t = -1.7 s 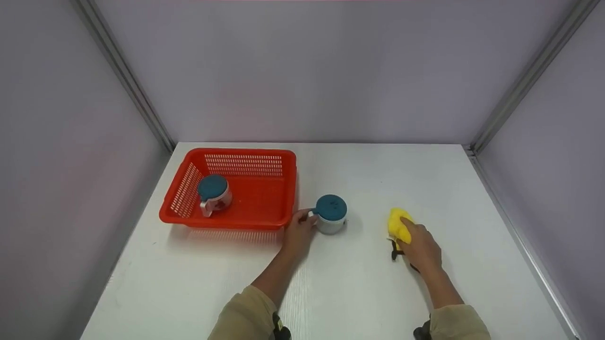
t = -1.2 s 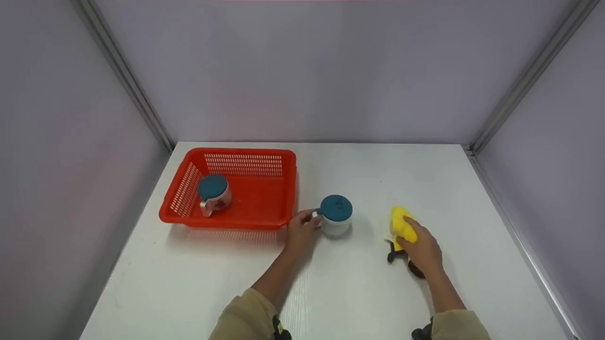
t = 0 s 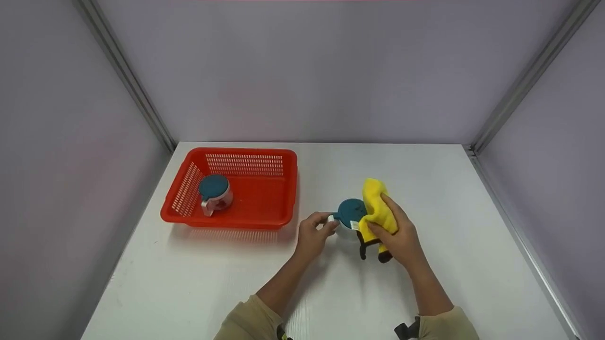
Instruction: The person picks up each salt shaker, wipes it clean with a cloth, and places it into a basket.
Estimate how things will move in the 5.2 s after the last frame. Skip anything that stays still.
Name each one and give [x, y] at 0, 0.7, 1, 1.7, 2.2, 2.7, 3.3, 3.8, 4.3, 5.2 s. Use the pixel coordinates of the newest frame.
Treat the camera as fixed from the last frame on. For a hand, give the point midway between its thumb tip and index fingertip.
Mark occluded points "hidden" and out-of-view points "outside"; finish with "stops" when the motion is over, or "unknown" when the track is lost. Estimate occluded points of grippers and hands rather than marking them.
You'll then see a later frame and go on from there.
white shaker with teal lid: [350, 217] [349, 212] [350, 216] [355, 218] [353, 215] [349, 209] [349, 206] [346, 204] [346, 202] [353, 206]
left hand: [336, 219] [340, 221] [341, 222] [339, 219] [336, 215] [335, 211] [335, 210] [332, 207] [329, 205] [337, 207]
right hand: [374, 210] [364, 205] [367, 201] [383, 195] [382, 199] [373, 203] [366, 207] [364, 209] [368, 211] [376, 204]

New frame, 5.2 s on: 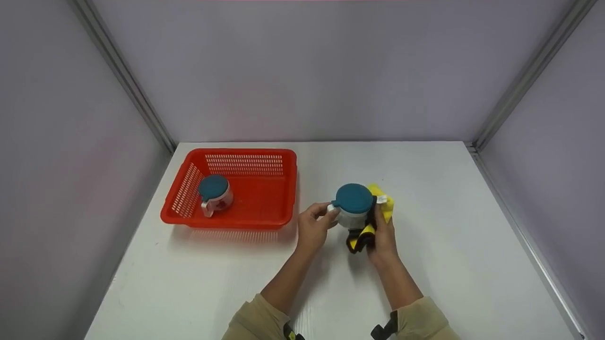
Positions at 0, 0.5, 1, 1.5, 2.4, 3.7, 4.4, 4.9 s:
white shaker with teal lid: [353, 205] [350, 202] [352, 200] [352, 199] [347, 195] [356, 201] [363, 212] [362, 208]
yellow and black cloth: [375, 215] [372, 211] [372, 210] [371, 212] [370, 213] [376, 218] [387, 213] [387, 213]
right hand: [376, 202] [369, 203] [365, 203] [364, 207] [365, 209] [377, 205] [388, 207] [391, 205]

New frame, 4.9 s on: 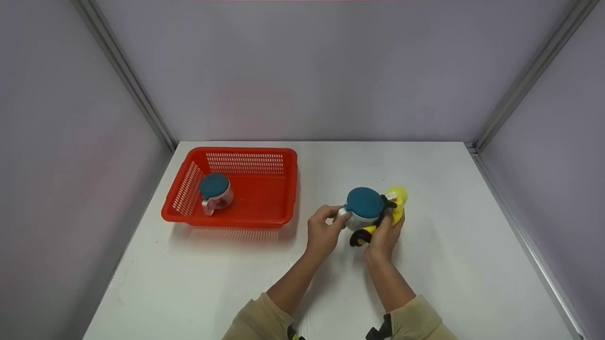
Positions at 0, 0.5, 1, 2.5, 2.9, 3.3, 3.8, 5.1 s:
yellow and black cloth: [388, 212] [390, 210] [385, 199] [380, 215] [382, 219] [389, 215] [389, 216] [368, 225]
left hand: [347, 212] [347, 212] [346, 212] [337, 203] [340, 205] [346, 209] [347, 210] [342, 205]
right hand: [392, 204] [388, 204] [377, 199] [379, 202] [381, 208] [388, 205] [387, 205] [377, 203]

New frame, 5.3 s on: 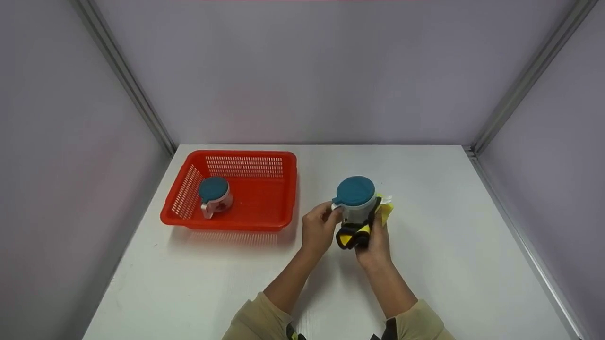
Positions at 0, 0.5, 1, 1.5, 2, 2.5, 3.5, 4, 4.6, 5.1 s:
white shaker with teal lid: [355, 198] [350, 194] [351, 192] [355, 194] [359, 199] [359, 208] [358, 217] [358, 220] [356, 213] [351, 205]
yellow and black cloth: [365, 227] [362, 221] [358, 223] [354, 230] [366, 228] [377, 225] [379, 220] [379, 221] [379, 214] [377, 213]
left hand: [339, 207] [336, 203] [336, 202] [338, 203] [340, 205] [340, 208] [337, 211] [338, 209] [335, 204] [329, 199]
right hand: [376, 206] [366, 207] [360, 210] [364, 207] [373, 200] [375, 202] [366, 202] [364, 203] [375, 200] [377, 199]

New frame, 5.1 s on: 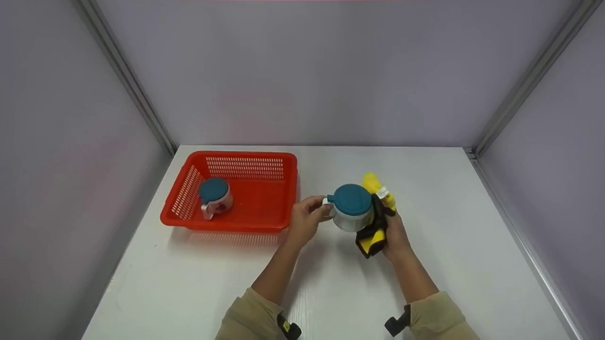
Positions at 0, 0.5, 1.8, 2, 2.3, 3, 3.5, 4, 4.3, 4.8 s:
white shaker with teal lid: [352, 207] [356, 215] [359, 221] [359, 223] [359, 226] [358, 226] [356, 226] [354, 226] [353, 225] hidden
yellow and black cloth: [377, 215] [379, 214] [381, 206] [382, 205] [372, 201] [372, 193] [346, 206] [348, 211] [354, 206] [342, 202]
left hand: [330, 201] [335, 207] [337, 211] [338, 213] [340, 214] [338, 215] stops
right hand: [377, 202] [373, 202] [380, 197] [379, 193] [369, 192] [369, 184] [343, 210] [344, 216] [350, 208] [336, 205]

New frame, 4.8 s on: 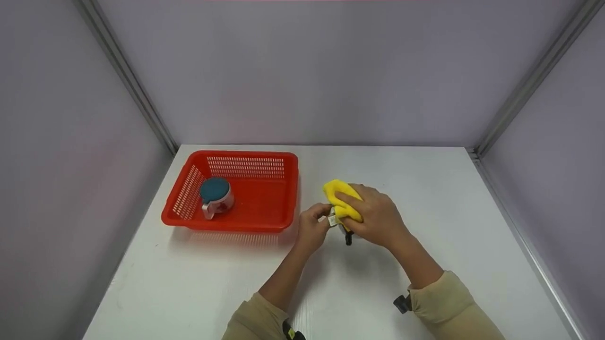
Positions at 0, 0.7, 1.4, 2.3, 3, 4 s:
white shaker with teal lid: hidden hidden [348, 208] [359, 223] [356, 222] [354, 209]
yellow and black cloth: [343, 202] [340, 212] [370, 207] [369, 199] [368, 193] [379, 206]
right hand: [337, 205] [333, 218] [366, 209] [363, 193] [367, 185] [379, 198]

